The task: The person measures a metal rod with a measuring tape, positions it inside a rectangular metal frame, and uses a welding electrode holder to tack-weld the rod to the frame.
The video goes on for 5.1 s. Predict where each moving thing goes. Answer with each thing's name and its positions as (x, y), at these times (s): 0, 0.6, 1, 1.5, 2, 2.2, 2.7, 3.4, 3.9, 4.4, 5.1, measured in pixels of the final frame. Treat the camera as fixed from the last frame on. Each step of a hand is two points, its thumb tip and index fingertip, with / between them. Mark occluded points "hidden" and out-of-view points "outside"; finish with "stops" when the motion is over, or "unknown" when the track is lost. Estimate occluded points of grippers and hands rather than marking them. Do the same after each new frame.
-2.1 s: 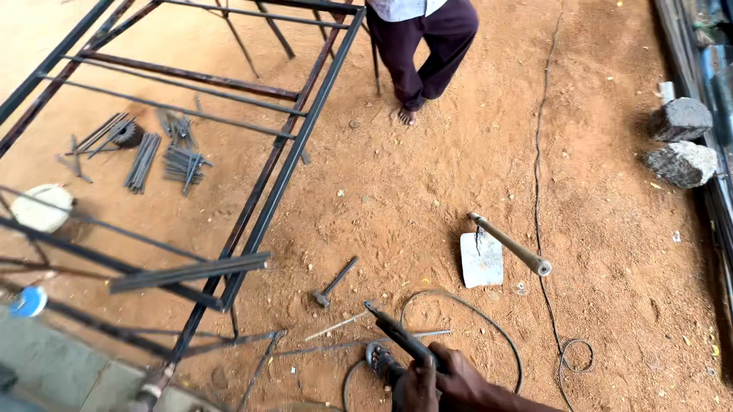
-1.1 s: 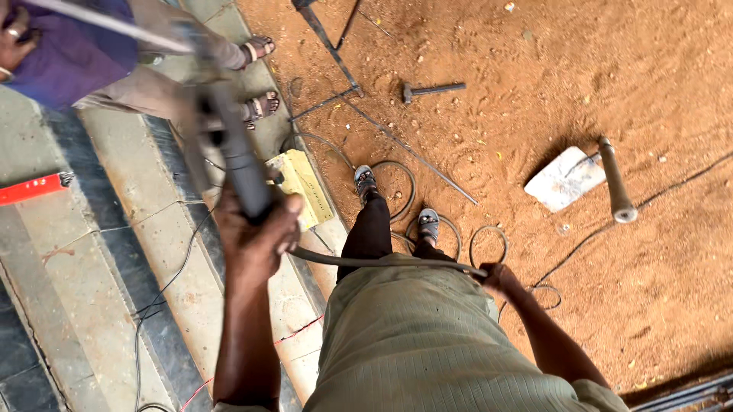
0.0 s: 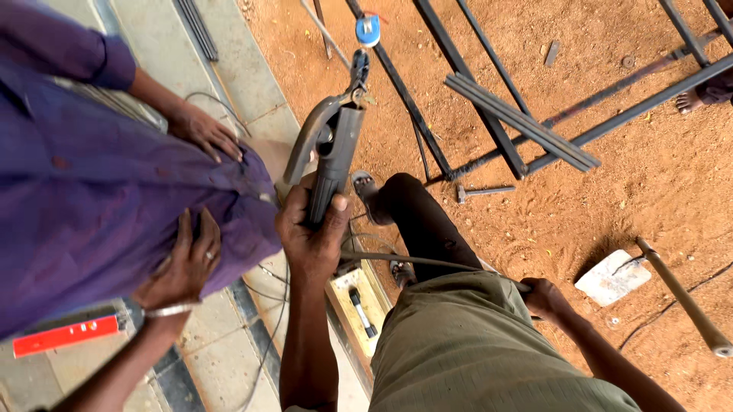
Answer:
black welding electrode holder with cable: (334, 154) outside outside outside outside (462, 180) (484, 297) (489, 264) (493, 157) stops
blue tape measure: (368, 30) (368, 30) (368, 30) (368, 30) (368, 30) (368, 30) (368, 30) (368, 30) (457, 136) (415, 128) (445, 52)
left hand: (344, 195)/(334, 182) (332, 2)/(348, 10) outside (494, 6)/(495, 44) (415, 197)/(403, 206) (382, 212)/(383, 210) (409, 118)/(414, 116) (425, 95)/(431, 90) (489, 30)/(491, 16) (492, 30)/(481, 30) (506, 3)/(494, 13)
right hand: (511, 293)/(512, 293) (440, 292)/(448, 303) (412, 264)/(416, 278) (370, 214)/(369, 223) (409, 232)/(431, 219) (395, 231)/(415, 235) (432, 290)/(427, 299) (430, 282)/(423, 302) (434, 231)/(452, 258) (415, 256)/(413, 254) (443, 236)/(442, 231)

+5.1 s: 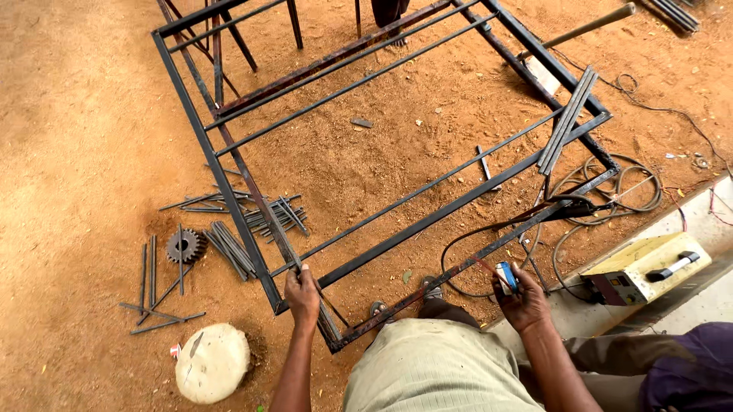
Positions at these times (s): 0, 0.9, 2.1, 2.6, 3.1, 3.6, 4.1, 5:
blue tape measure: (506, 278) (464, 267) (322, 159) (318, 158) (316, 158) (315, 158) (314, 156) (326, 154)
thin square metal rod: (293, 254) (365, 227) (341, 201) (339, 201) (338, 199) (338, 200) (338, 198) (347, 204)
left hand: (306, 266)/(310, 274) (378, 236)/(378, 238) (367, 227)/(371, 232) (384, 253)/(384, 265) (384, 253)/(383, 263) (387, 255)/(385, 261) (395, 263)/(387, 263) (397, 263)/(390, 263)
right hand: (516, 264)/(508, 267) (466, 254)/(462, 262) (328, 162)/(331, 165) (327, 160)/(330, 164) (327, 159)/(330, 163) (326, 160)/(329, 164) (325, 159)/(331, 163) (354, 151)/(351, 163)

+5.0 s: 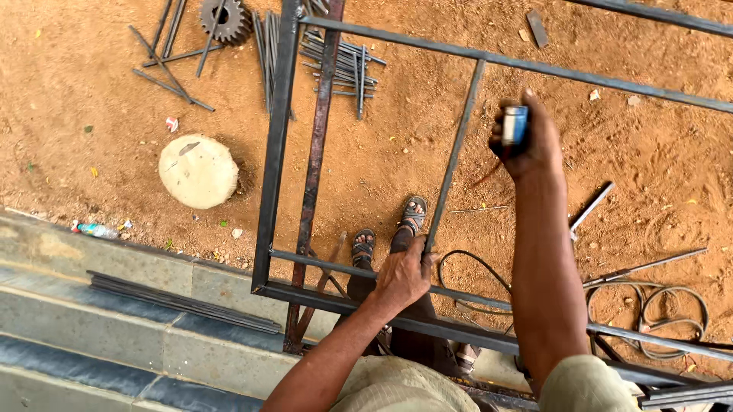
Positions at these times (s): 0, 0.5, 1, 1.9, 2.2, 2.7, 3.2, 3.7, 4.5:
blue tape measure: (514, 126) (569, 402) outside (640, 150) (615, 118) (603, 109) (602, 111) (599, 111) (590, 120)
thin square metal rod: (451, 169) (435, 170) (437, 171) (447, 168) (451, 167) (447, 166) (446, 167) (449, 168) (453, 166)
right hand: (526, 91)/(503, 100) (627, 410)/(535, 369) outside (605, 161)/(612, 152) (581, 128)/(586, 121) (576, 122)/(580, 116) (570, 119)/(576, 116) (572, 120)/(574, 118) (570, 123)/(572, 123)

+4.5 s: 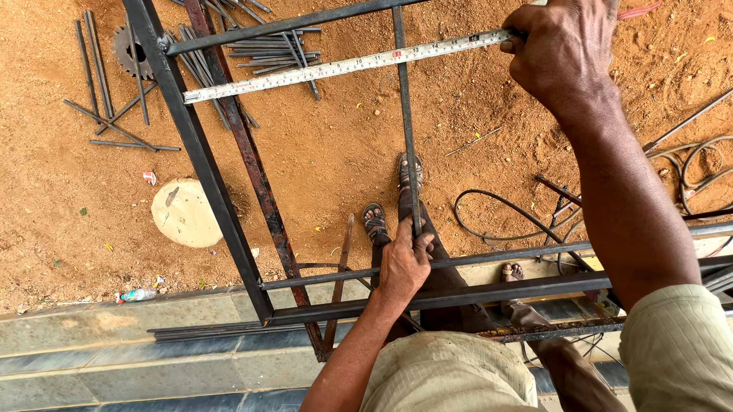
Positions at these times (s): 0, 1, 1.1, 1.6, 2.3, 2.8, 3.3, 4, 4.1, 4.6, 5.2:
blue tape measure: (531, 23) (529, 28) (529, 27) (527, 28) (526, 30) (523, 31) (522, 31) (522, 36) (522, 37) (523, 33) (526, 8)
right hand: (509, 37)/(511, 35) (514, 42)/(514, 40) (513, 43)/(513, 41) (510, 43)/(512, 41) (507, 42)/(509, 38) (507, 40)/(509, 41) (509, 42)/(508, 40) (511, 46)/(513, 42) (510, 45)/(512, 42) (508, 43)/(512, 40) (509, 11)/(521, 15)

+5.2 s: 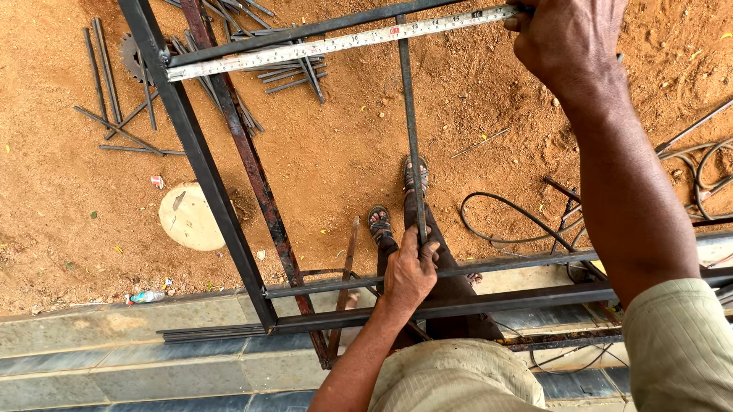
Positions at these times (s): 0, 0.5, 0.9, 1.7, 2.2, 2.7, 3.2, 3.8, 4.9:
blue tape measure: (534, 9) (529, 2) outside outside outside outside outside outside (171, 81)
thin square metal rod: (412, 140) (412, 140) (413, 143) (412, 142) (413, 142) (412, 142) (411, 143) (413, 153) (436, 126)
right hand: (517, 12)/(529, 17) (520, 1)/(526, 9) (515, 7)/(519, 8) (512, 9)/(513, 5) (512, 8)/(515, 4) (509, 4)/(513, 4) (518, 1)/outside outside (178, 84)/(180, 49)

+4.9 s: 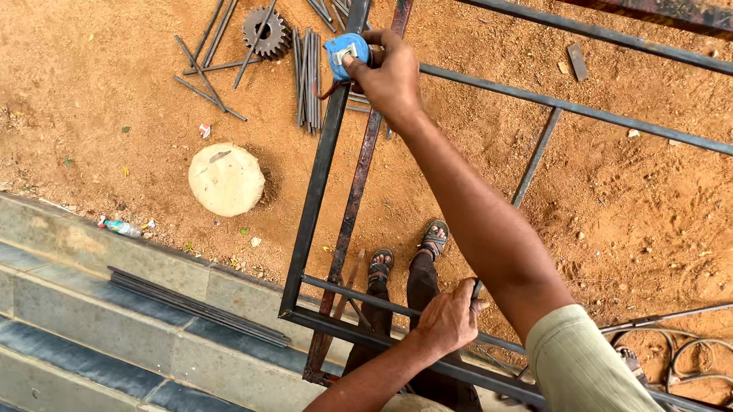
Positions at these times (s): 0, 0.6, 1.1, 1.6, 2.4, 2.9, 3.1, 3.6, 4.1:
thin square metal rod: (515, 204) (496, 226) (495, 224) (486, 228) (479, 212) (499, 175) (484, 182) (477, 196) (483, 196)
left hand: (476, 303)/(471, 286) (472, 304)/(462, 299) (461, 302)/(459, 294) (464, 303)/(461, 278) (458, 281)/(457, 260) (473, 250)/(467, 246) (465, 247)/(457, 241) (456, 257)/(454, 255) (465, 258)/(460, 254)
right hand: (351, 61)/(366, 38) (533, 101)/(528, 109) (556, 116)/(546, 124) (539, 120)/(530, 125) (563, 194)/(566, 187) (529, 400)/(534, 397) (535, 406)/(539, 410) outside outside

